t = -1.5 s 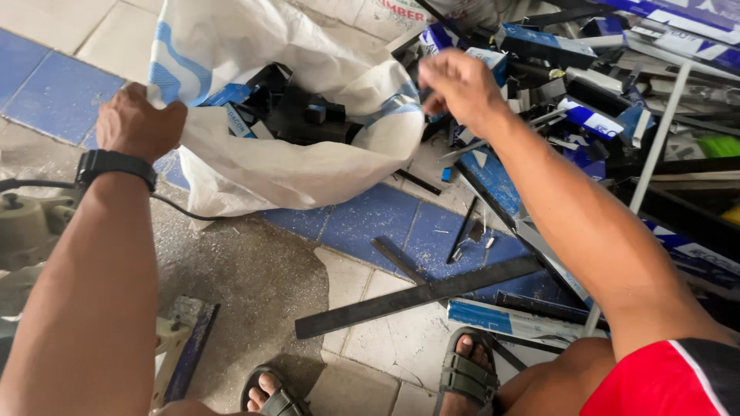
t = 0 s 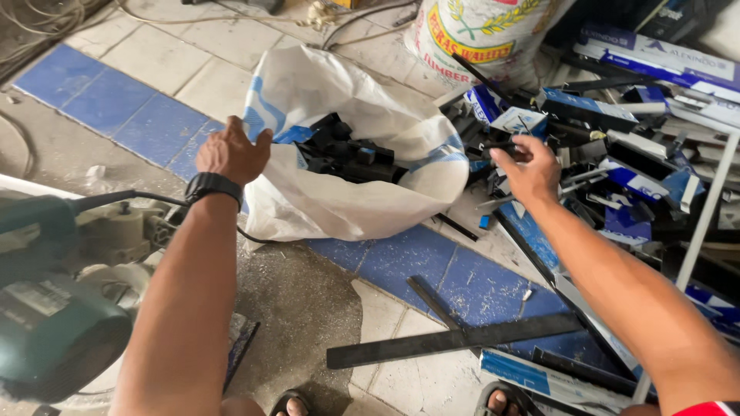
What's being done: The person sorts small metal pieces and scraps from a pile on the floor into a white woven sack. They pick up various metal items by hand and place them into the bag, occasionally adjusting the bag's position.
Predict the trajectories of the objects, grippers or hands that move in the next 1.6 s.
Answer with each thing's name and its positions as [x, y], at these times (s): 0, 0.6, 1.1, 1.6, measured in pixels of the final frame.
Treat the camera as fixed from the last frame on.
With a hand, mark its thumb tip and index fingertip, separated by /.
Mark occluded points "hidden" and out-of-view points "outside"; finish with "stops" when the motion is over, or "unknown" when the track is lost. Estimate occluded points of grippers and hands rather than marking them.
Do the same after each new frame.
white woven sack with blue stripes: [347, 153] [340, 166] stops
right hand: [490, 157]/[509, 143] [485, 147]/[490, 138] [542, 212]/[570, 175] [547, 195]/[549, 196]

